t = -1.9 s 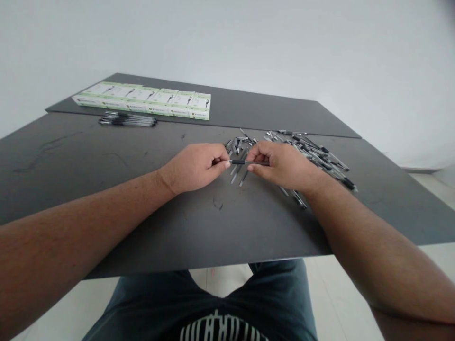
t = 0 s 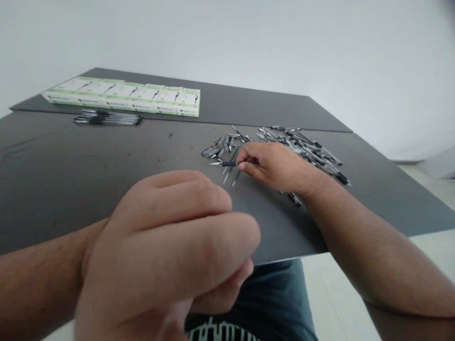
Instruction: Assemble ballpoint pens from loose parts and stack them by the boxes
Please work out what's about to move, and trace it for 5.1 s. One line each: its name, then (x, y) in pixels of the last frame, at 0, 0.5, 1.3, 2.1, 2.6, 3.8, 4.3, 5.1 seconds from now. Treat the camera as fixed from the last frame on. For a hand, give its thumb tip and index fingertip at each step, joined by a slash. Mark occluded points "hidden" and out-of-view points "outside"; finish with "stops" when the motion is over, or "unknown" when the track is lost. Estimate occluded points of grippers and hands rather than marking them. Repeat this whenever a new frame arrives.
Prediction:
left hand: (223, 251)/(290, 230) (216, 161)/(219, 153) (219, 162)/(217, 166) stops

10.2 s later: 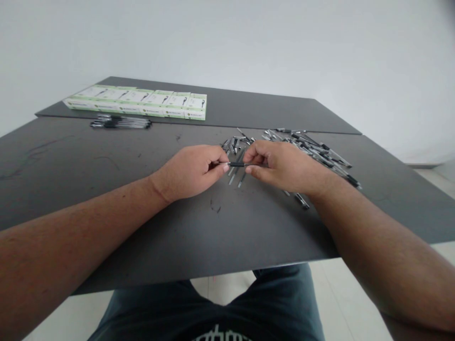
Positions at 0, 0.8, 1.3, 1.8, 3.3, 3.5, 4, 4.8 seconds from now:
clear ballpoint pen with black grip: (243, 165) (243, 165) (243, 165) (244, 165) (243, 157) (243, 159) (244, 155) (249, 153)
left hand: (225, 166)/(224, 168) (225, 167)/(223, 169) (226, 166)/(223, 170) (226, 166)/(223, 171) (223, 157)/(220, 160) (223, 158)/(220, 160) (216, 153)/(219, 154) (209, 156)/(212, 151)
right hand: (248, 169)/(244, 166) (247, 166)/(247, 172) (247, 167)/(244, 168) (247, 169)/(246, 172) (245, 161)/(244, 165) (246, 163)/(243, 163) (246, 160)/(245, 163) (251, 158)/(250, 158)

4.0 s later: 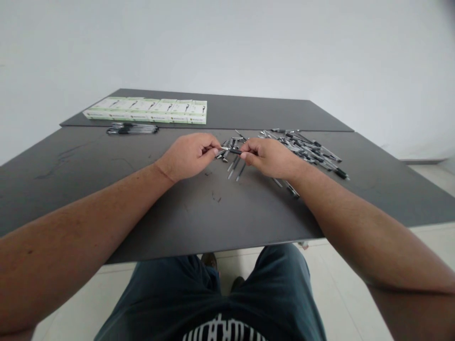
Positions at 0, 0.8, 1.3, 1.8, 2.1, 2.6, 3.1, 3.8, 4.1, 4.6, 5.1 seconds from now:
clear pen cap with black clip: (210, 149) (208, 151) (213, 152) (215, 153) (214, 145) (221, 150) (221, 151) (222, 153) (222, 154) (221, 156) (222, 158)

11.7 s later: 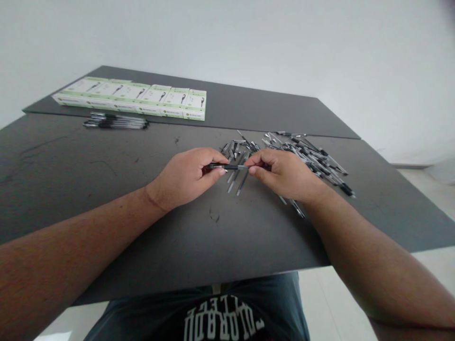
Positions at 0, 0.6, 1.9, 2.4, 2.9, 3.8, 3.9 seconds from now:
clear ballpoint pen with black grip: (238, 168) (235, 163) (153, 141) (135, 136) (115, 130) hidden hidden
left hand: (221, 170)/(225, 165) (217, 165)/(221, 162) (142, 143)/(147, 142) unknown
right hand: (250, 170)/(245, 171) (253, 168)/(246, 167) (248, 171)/(238, 162) (249, 174)/(238, 164) (249, 175)/(237, 164) (256, 164)/(247, 158) (258, 163)/(249, 158)

